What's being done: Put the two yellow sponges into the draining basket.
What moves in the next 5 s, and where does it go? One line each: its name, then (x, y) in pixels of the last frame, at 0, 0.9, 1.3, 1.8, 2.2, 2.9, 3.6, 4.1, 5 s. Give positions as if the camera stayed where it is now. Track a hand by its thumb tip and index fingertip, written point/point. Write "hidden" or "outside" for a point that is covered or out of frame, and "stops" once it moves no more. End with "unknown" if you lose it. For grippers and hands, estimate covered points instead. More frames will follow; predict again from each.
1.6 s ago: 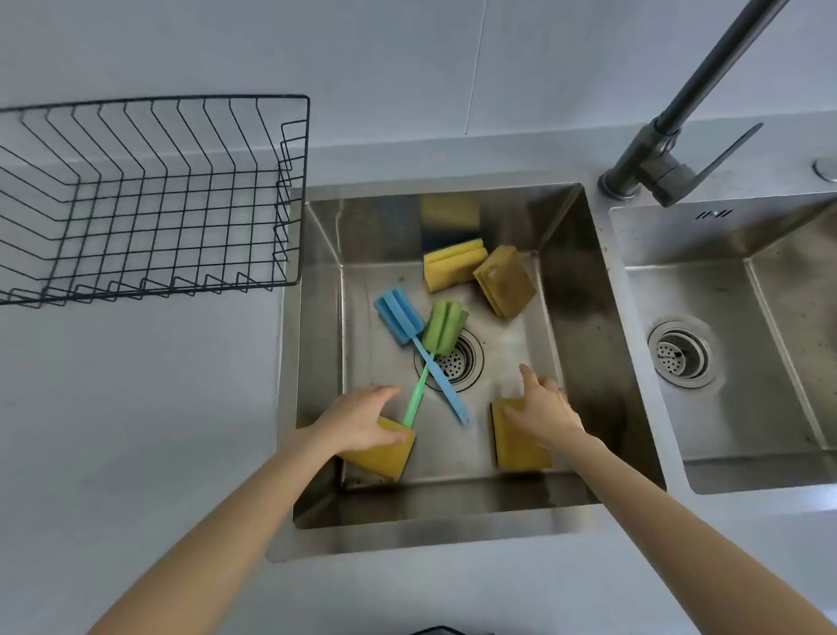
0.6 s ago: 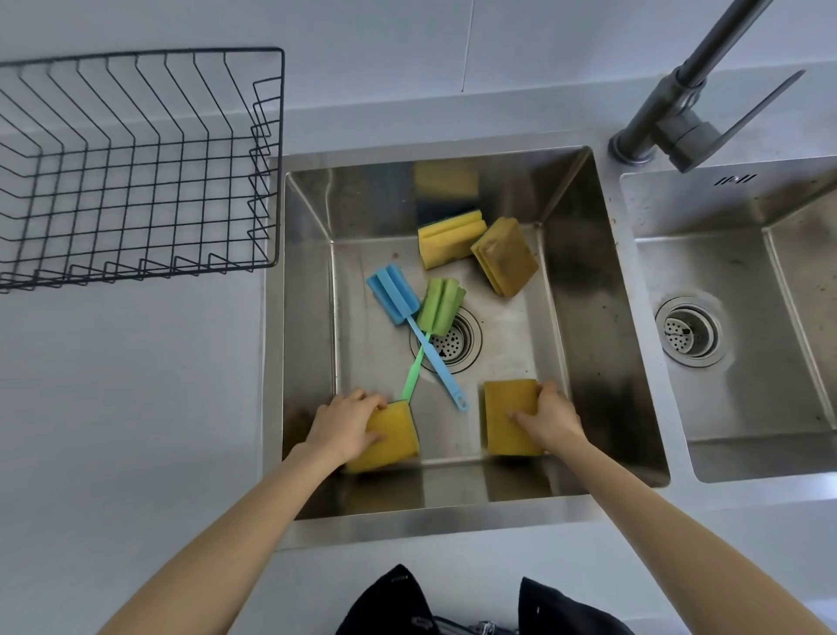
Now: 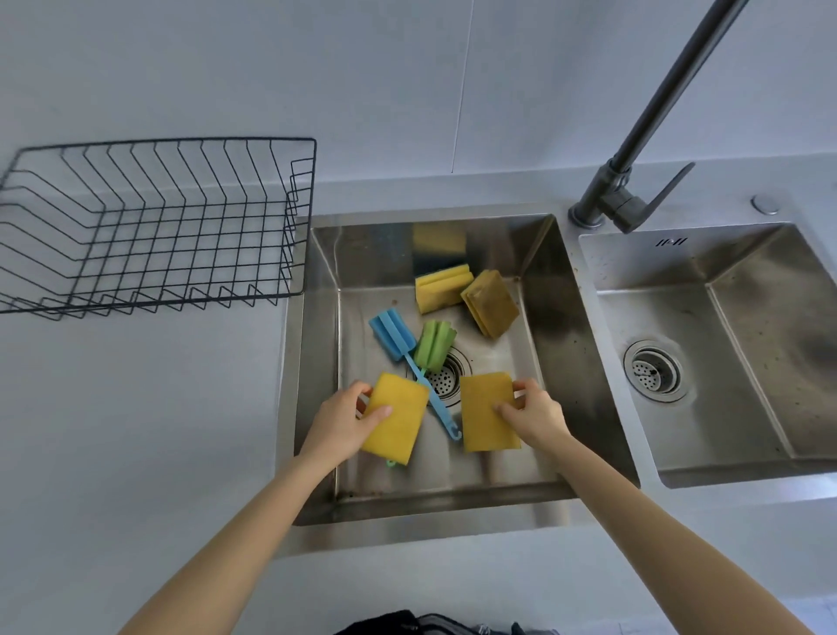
yellow sponge: (394, 418) (312, 349) (239, 309) (165, 258) (145, 242) (154, 236) (192, 204) (216, 212) (217, 209)
yellow sponge: (489, 411) (437, 325) (373, 248) (265, 178) (247, 193) (250, 210) (261, 206) stops
left hand: (391, 402)/(374, 389) (285, 324)/(278, 314) (204, 287)/(198, 280) (128, 242)/(124, 240) (109, 226)/(114, 231) (121, 223)/(124, 228) (167, 185)/(162, 191) (205, 199)/(193, 196) (201, 199)/(180, 188)
right hand: (494, 398)/(512, 381) (447, 303)/(465, 287) (381, 224)/(401, 211) (272, 163)/(296, 156) (254, 175)/(268, 174) (249, 221)/(238, 187) (269, 226)/(232, 193) (267, 226)/(240, 184) (248, 225)/(236, 183)

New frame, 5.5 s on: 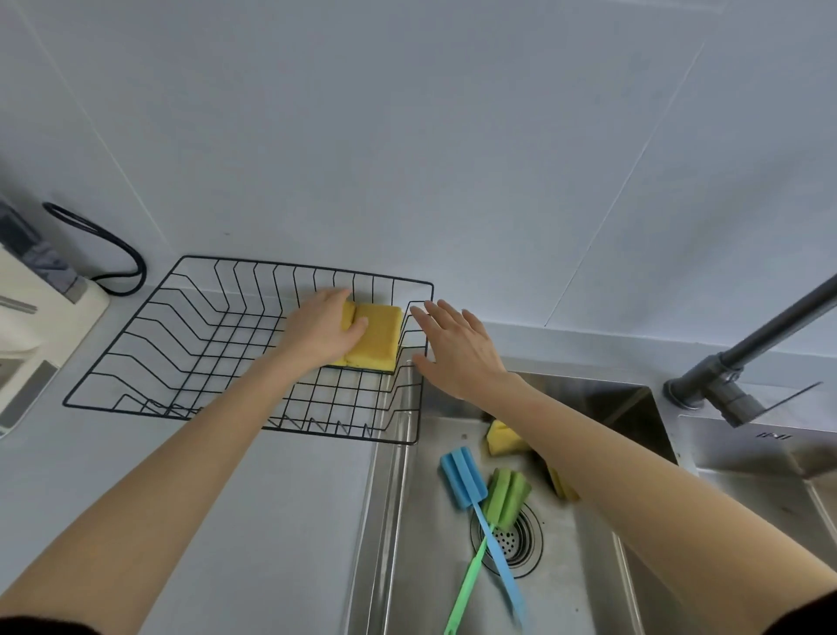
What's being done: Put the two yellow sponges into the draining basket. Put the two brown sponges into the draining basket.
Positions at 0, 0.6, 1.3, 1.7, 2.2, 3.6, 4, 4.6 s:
stained yellow-brown sponge: (505, 439) (505, 439) (505, 439) (505, 439) (520, 430) (507, 366) (464, 331) (309, 313)
dark brown sponge: (562, 484) (562, 484) (562, 484) (562, 484) (564, 456) (588, 395) (536, 355) (377, 320)
left hand: (366, 316)/(349, 283) (493, 370)/(476, 314) (531, 422)/(520, 376) (533, 446)/(526, 403) (522, 446)/(524, 414) (497, 361)/(484, 346) (453, 329)/(434, 311) (283, 309)/(270, 297)
right hand: (416, 346)/(415, 298) (541, 386)/(545, 328) (587, 440)/(592, 396) (585, 467)/(594, 430) (565, 467)/(579, 447) (591, 385)/(603, 381) (536, 350)/(549, 348) (385, 319)/(403, 318)

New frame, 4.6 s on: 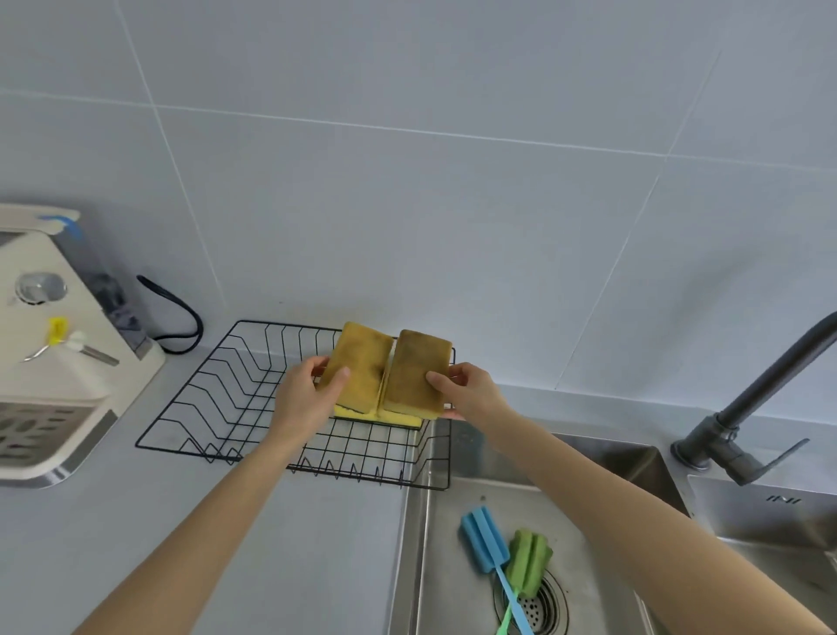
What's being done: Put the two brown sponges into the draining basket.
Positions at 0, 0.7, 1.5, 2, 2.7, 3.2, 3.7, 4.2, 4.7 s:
stained yellow-brown sponge: (357, 368) (236, 366) (245, 370) (260, 368) (281, 380) stops
dark brown sponge: (417, 374) (313, 366) (303, 381) (318, 380) (317, 382) (317, 380) (321, 386) stops
left hand: (342, 363)/(327, 353) (224, 367)/(210, 366) (233, 371)/(222, 369) (251, 367)/(239, 366) (268, 381)/(267, 364) (272, 373)/(267, 357) (318, 353)/(304, 332) (416, 356)/(399, 313) (521, 449)/(506, 396)
right hand: (423, 374)/(435, 375) (317, 359)/(335, 368) (297, 420)/(283, 373) (324, 408)/(300, 371) (325, 405)/(312, 371) (325, 409)/(312, 369) (383, 394)/(373, 345) (478, 398)/(474, 343) (575, 465)/(569, 404)

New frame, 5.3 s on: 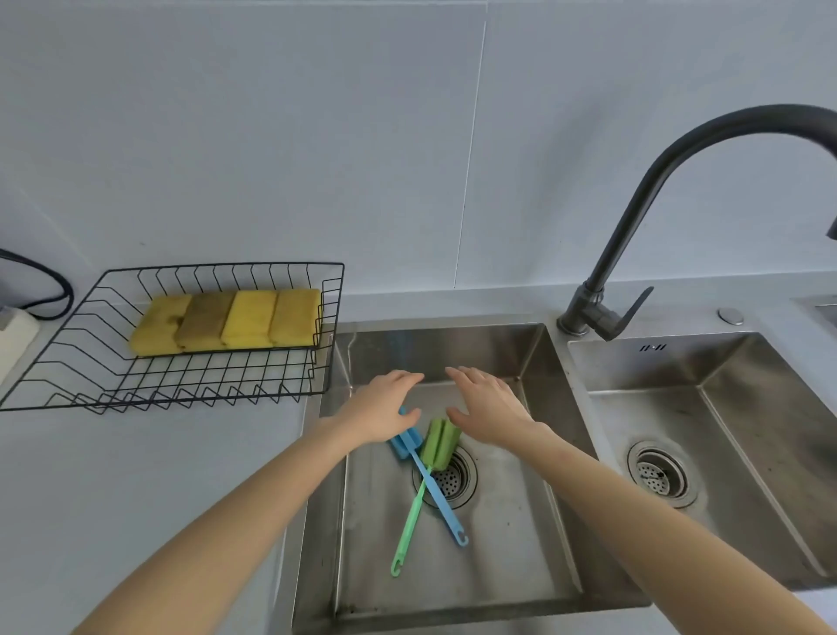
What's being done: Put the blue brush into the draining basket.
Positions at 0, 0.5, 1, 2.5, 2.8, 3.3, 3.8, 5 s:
blue sponge brush: (425, 474) (425, 474) (419, 474) (445, 419) (430, 374) (350, 327) (326, 319) (339, 317)
left hand: (423, 406)/(424, 367) (416, 451)/(423, 411) (406, 463)/(418, 424) (404, 440)/(404, 403) (385, 415)/(382, 373) (299, 357)/(293, 319) (283, 342)/(273, 316) (325, 331)/(319, 295)
right hand: (447, 405)/(447, 360) (449, 460)/(451, 456) (444, 500)/(446, 498) (485, 407)/(478, 408) (476, 329)/(466, 346) (404, 276)/(391, 278) (368, 274)/(359, 277) (407, 307)/(421, 297)

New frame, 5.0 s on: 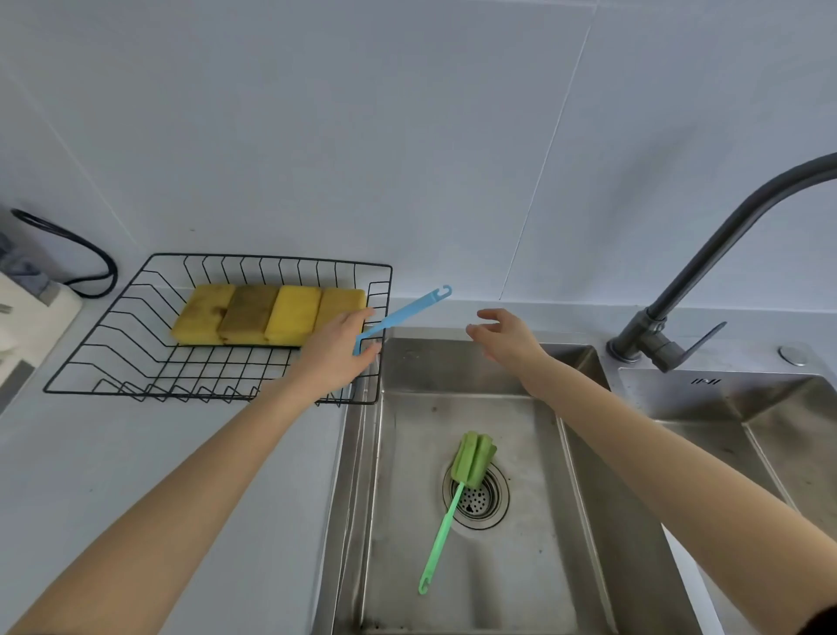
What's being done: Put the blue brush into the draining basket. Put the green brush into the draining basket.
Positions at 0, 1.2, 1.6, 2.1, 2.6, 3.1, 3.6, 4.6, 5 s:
blue sponge brush: (386, 323) (371, 332) stops
green sponge brush: (455, 501) (455, 501) (455, 500) (462, 499) (475, 421) (464, 384) (456, 380) (373, 350) (370, 360)
left hand: (380, 340)/(374, 302) (451, 510)/(444, 491) (451, 524)/(445, 515) (461, 518)/(454, 515) (475, 451)/(476, 446) (473, 408)/(467, 398) (404, 372)/(374, 295) (322, 372)/(309, 350) (319, 379)/(317, 357)
right hand: (466, 323)/(477, 312) (482, 470)/(492, 464) (466, 465)/(488, 471) (471, 455)/(484, 456) (498, 444)/(484, 444) (492, 464)/(475, 456) (522, 431)/(499, 416) (437, 315)/(432, 319) (430, 327)/(426, 332)

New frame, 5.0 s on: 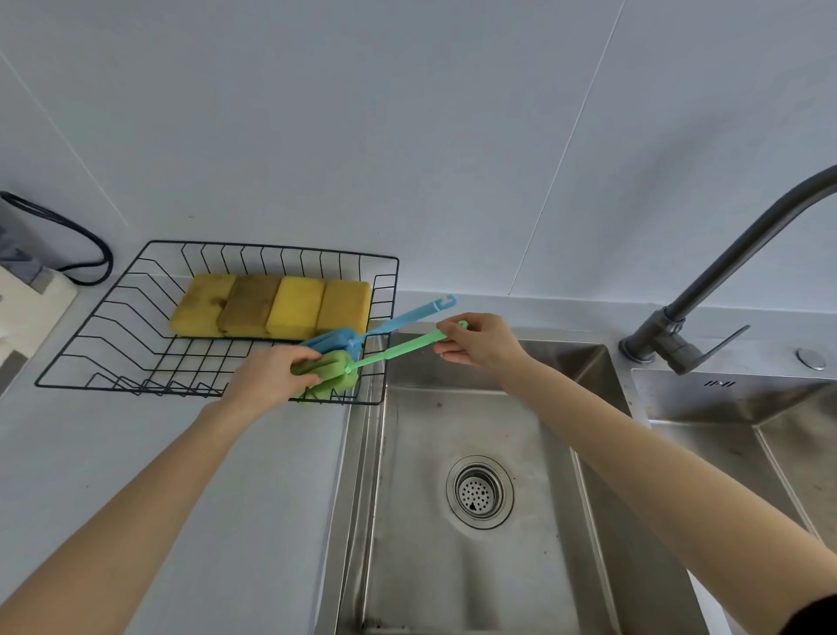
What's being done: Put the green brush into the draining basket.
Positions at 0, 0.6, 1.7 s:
right hand: (439, 325)/(434, 329) (438, 329)/(435, 331) (450, 344)/(444, 341)

